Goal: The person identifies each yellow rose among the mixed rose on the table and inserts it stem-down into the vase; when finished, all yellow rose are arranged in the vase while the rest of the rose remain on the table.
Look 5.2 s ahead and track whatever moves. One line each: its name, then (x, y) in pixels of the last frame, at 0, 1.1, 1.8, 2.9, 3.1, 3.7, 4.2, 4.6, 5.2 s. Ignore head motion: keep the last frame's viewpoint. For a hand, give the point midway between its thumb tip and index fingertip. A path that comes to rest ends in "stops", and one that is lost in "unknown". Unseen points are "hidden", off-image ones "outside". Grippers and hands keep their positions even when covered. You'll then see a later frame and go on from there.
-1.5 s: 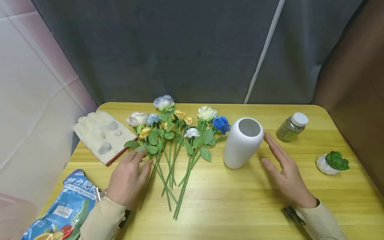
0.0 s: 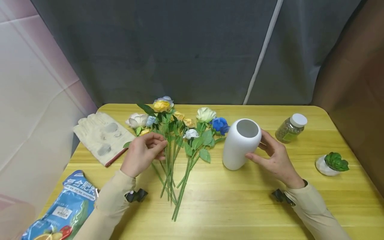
yellow rose: (166, 139) (185, 111) (184, 84) (188, 76) (192, 76) (216, 85) (230, 93) (236, 100) (245, 115)
left hand: (159, 142) (182, 118) (184, 94) (192, 85) (198, 87) (217, 99) (227, 106) (232, 111) (234, 115)

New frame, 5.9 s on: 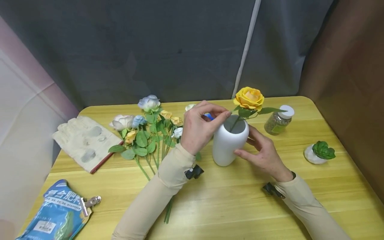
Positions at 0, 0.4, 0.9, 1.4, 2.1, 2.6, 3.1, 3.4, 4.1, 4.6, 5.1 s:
yellow rose: (142, 153) (142, 153) (142, 153) (142, 153) (142, 158) (142, 155) (146, 147) (155, 141) (174, 124) (185, 104) (182, 85)
left hand: (220, 113) (192, 115) (148, 133) (135, 155) (143, 159) (140, 155) (146, 146) (154, 140) (174, 125) (180, 106) (177, 88)

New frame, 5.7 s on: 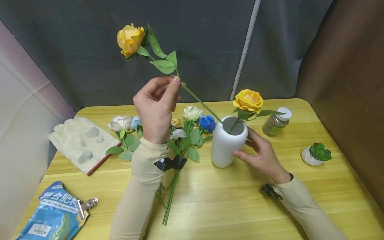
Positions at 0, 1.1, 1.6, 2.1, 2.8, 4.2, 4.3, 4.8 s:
yellow rose: (177, 76) (205, 87) (220, 101) (228, 110) (228, 117) stops
left hand: (171, 79) (196, 92) (212, 103) (220, 114) (217, 118) (154, 144) stops

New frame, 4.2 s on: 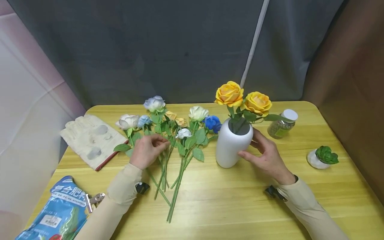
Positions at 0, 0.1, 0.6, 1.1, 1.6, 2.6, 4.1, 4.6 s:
yellow rose: (168, 143) (168, 143) (168, 143) (168, 141) (171, 134) (201, 111) (208, 95) (228, 107)
left hand: (160, 142) (160, 142) (160, 142) (159, 141) (163, 136) (193, 116) (202, 101) (220, 117)

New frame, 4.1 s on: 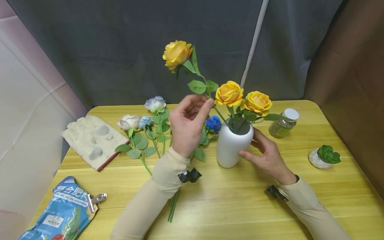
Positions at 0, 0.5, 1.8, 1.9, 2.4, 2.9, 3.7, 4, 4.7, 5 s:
yellow rose: (208, 95) (229, 107) (228, 115) stops
yellow rose: (170, 143) (170, 143) (170, 143) (170, 143) (170, 143) (169, 149) (170, 144) (171, 140) (180, 133) (184, 128)
left hand: (202, 101) (220, 116) (204, 121) (195, 125) (162, 143) (161, 148) (161, 145) (163, 142) (173, 134) (179, 129)

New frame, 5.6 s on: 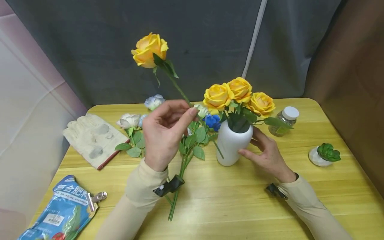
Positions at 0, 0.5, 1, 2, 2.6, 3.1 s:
yellow rose: (188, 103) (173, 87) (172, 87) (227, 112) (227, 117) (226, 117)
left hand: (185, 110) (177, 99) (180, 96) (221, 118) (220, 124) (217, 121)

